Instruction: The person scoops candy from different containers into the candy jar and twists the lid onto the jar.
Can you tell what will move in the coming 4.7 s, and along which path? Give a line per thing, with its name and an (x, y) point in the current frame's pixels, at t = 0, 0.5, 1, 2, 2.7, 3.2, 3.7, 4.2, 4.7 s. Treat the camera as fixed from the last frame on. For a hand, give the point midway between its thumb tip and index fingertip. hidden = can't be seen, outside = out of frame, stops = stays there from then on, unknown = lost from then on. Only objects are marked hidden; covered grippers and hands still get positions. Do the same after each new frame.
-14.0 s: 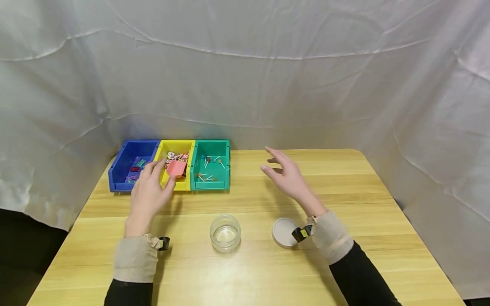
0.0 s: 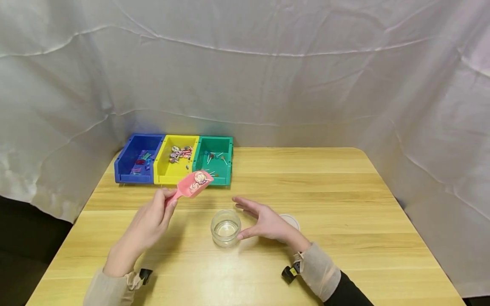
pink plastic scoop: (192, 184) (199, 200) (206, 210) (210, 224) (213, 224) (215, 222) (215, 222) (216, 214) (210, 179)
bunch of swirl lollipop candies: (199, 180) (205, 197) (211, 209) (216, 224) (221, 226) (226, 228) stops
left hand: (177, 197) (184, 211) (188, 221) (193, 233) (200, 228) (206, 221) (207, 218) (206, 215) (198, 190)

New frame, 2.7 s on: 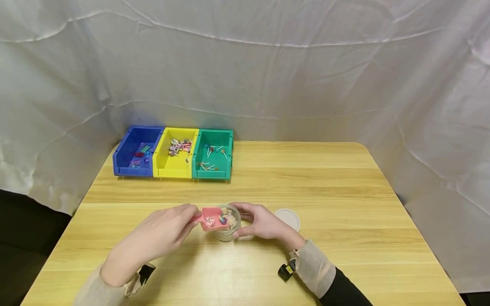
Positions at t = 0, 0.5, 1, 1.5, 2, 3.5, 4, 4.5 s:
pink plastic scoop: (213, 219) (214, 217) (215, 218) (216, 210) (210, 174) (203, 163) (204, 163) (207, 162)
left hand: (200, 223) (206, 216) (207, 214) (206, 211) (198, 185) (195, 175) (197, 172) (199, 162)
right hand: (233, 219) (233, 219) (233, 219) (233, 219) (232, 219) (232, 153) stops

